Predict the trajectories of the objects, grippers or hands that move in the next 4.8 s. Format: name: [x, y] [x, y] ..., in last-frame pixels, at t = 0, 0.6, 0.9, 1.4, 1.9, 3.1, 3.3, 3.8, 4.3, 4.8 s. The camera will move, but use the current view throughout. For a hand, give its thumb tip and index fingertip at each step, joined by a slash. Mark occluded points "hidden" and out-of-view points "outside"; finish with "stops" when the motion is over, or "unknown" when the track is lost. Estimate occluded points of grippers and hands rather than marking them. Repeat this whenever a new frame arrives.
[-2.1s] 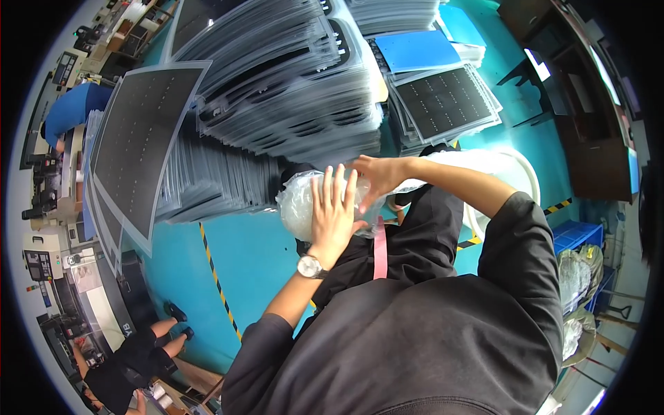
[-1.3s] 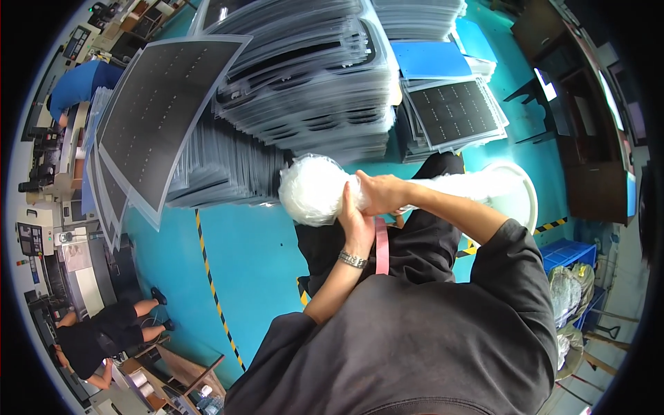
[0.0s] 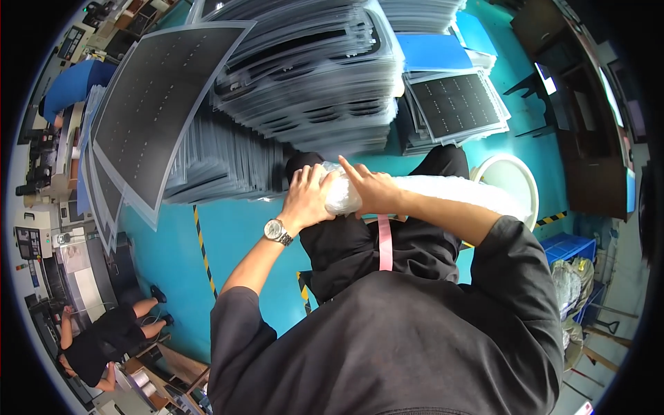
stick wrapped in plastic film: [415, 187] [410, 196] [415, 192] [397, 212] [404, 195] [436, 187] [408, 181] [415, 182] [406, 177] [409, 177]
left hand: [329, 214]/[334, 174] [303, 195]/[303, 186] [270, 220]/[270, 173] [288, 211]/[287, 181] [300, 202]/[293, 159] [327, 201]/[285, 178] [290, 195]/[255, 179] [282, 193]/[255, 181] [380, 195]/[366, 154] [444, 201]/[454, 165]
right hand: [358, 219]/[344, 157] [363, 224]/[352, 179] [360, 226]/[354, 170] [312, 174]/[307, 173] [328, 168]/[316, 147] [343, 223]/[335, 173] [413, 203]/[412, 143] [500, 197]/[501, 189] [494, 201]/[502, 158] [464, 193]/[467, 175]

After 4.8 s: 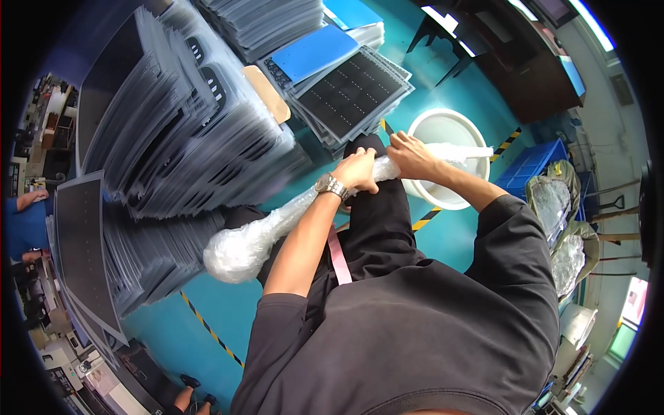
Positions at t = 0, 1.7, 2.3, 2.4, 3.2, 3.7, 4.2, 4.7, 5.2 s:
stick wrapped in plastic film: [337, 185] [352, 179] [345, 183] [347, 186] [331, 190] [334, 191] [326, 193] [321, 198] [319, 189]
left hand: [379, 191]/[374, 151] [354, 181]/[352, 164] [335, 196]/[334, 179] [332, 198]/[335, 177] [307, 200]/[306, 194] [307, 205]/[306, 197] [279, 221]/[273, 214] [276, 239]/[243, 207] [277, 236]/[248, 207]
right hand: [399, 171]/[393, 153] [421, 174]/[420, 149] [434, 164]/[433, 157] [436, 164]/[435, 158] [371, 190]/[359, 139] [334, 206]/[321, 184] [363, 187]/[360, 170] [373, 188]/[364, 153] [272, 143]/[255, 122]

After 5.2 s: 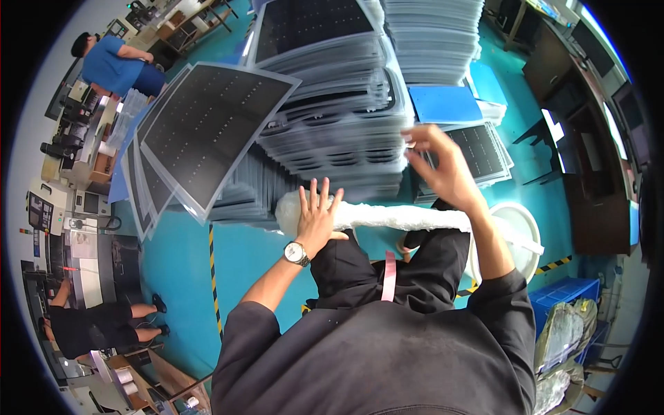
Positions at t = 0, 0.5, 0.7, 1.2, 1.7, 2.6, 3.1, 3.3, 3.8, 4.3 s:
black printed plastic sheet: [207, 127] [207, 127] [172, 140] [162, 139] [144, 163] stops
left hand: [345, 232]/[337, 195] [345, 228]/[338, 193] [360, 224]/[351, 190] [176, 185]/[164, 143] [206, 140]/[160, 94] [365, 30]/[366, 16] [361, 29]/[364, 15] [363, 29]/[364, 19] [363, 30]/[350, 28] [350, 12]/[344, 13]
right hand: [409, 156]/[406, 133] [296, 114]/[260, 85] [228, 131]/[207, 121] [287, 32]/[286, 18] [376, 26]/[362, 9] [398, 42]/[378, 14] [392, 31]/[376, 12] stops

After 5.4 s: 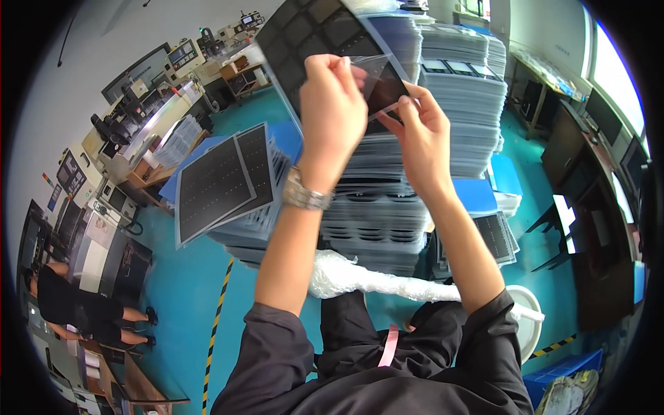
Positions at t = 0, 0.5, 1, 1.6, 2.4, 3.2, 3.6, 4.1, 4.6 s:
stick wrapped in plastic film: [410, 287] [410, 287] [410, 287] [410, 287] [410, 287] [426, 309] [427, 296] [422, 295] [400, 345]
black printed plastic sheet: [327, 52] [309, 128] [279, 134] [224, 186] stops
clear protective film: [368, 75] [229, 109] [74, 197] [215, 244] [326, 268] [346, 301] [353, 275] hidden hidden
left hand: [352, 60]/[346, 67] [129, 58]/[117, 66] unknown
right hand: [399, 96]/[390, 84] [388, 128]/[365, 124] [333, 144]/[318, 126] [282, 155]/[271, 170] [350, 262]/[348, 260] [396, 310]/[396, 295] [404, 287]/[407, 282] [400, 302]/[413, 291] [394, 330]/[399, 321]

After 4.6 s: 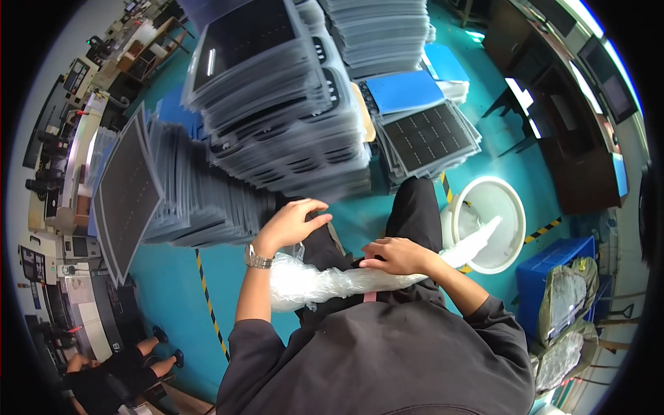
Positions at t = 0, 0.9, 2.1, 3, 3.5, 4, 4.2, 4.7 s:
black printed plastic sheet: [244, 36] [244, 36] [244, 36] [240, 28] [181, 22] [147, 144] [108, 148] [123, 187]
clear protective film: hidden hidden hidden [290, 35] [206, 13] hidden hidden [149, 399]
left hand: [328, 213]/[324, 204] [301, 38]/[304, 26] [294, 39]/[294, 40] [289, 22]/[276, 25] [138, 2]/[151, 7] unknown
right hand: [366, 265]/[369, 251] [323, 41]/[326, 57] [309, 29]/[314, 47] [310, 31]/[317, 38] [320, 16]/[294, 16] [297, 101]/[266, 101] [193, 107]/[185, 101] [173, 295]/[141, 247]

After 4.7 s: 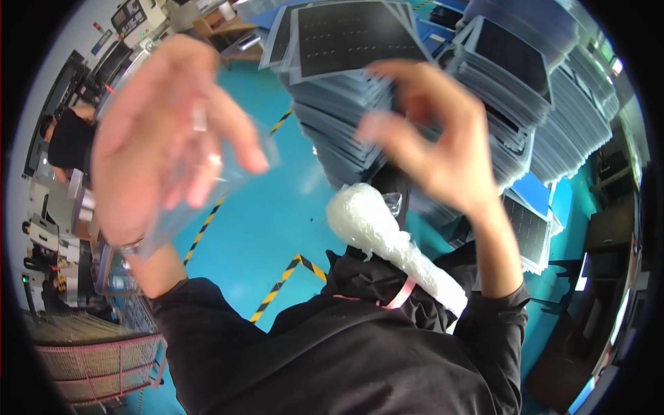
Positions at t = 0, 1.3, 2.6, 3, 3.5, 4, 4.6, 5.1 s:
stick wrapped in plastic film: [420, 268] [410, 269] [435, 276] stops
clear protective film: [213, 182] [364, 227] hidden hidden hidden hidden hidden hidden
left hand: [162, 58]/[191, 82] [373, 245]/[356, 205] [538, 89]/[535, 67] [539, 96]/[540, 82] [537, 95]/[540, 82] [542, 90]/[541, 82] [539, 94]/[532, 86] [557, 49]/[548, 41]
right hand: [364, 130]/[383, 71] [351, 208]/[354, 192] [517, 126]/[505, 135] [531, 137]/[513, 143] [554, 124]/[535, 125] [554, 118]/[538, 121] [553, 113]/[537, 114] [568, 71]/[549, 75]

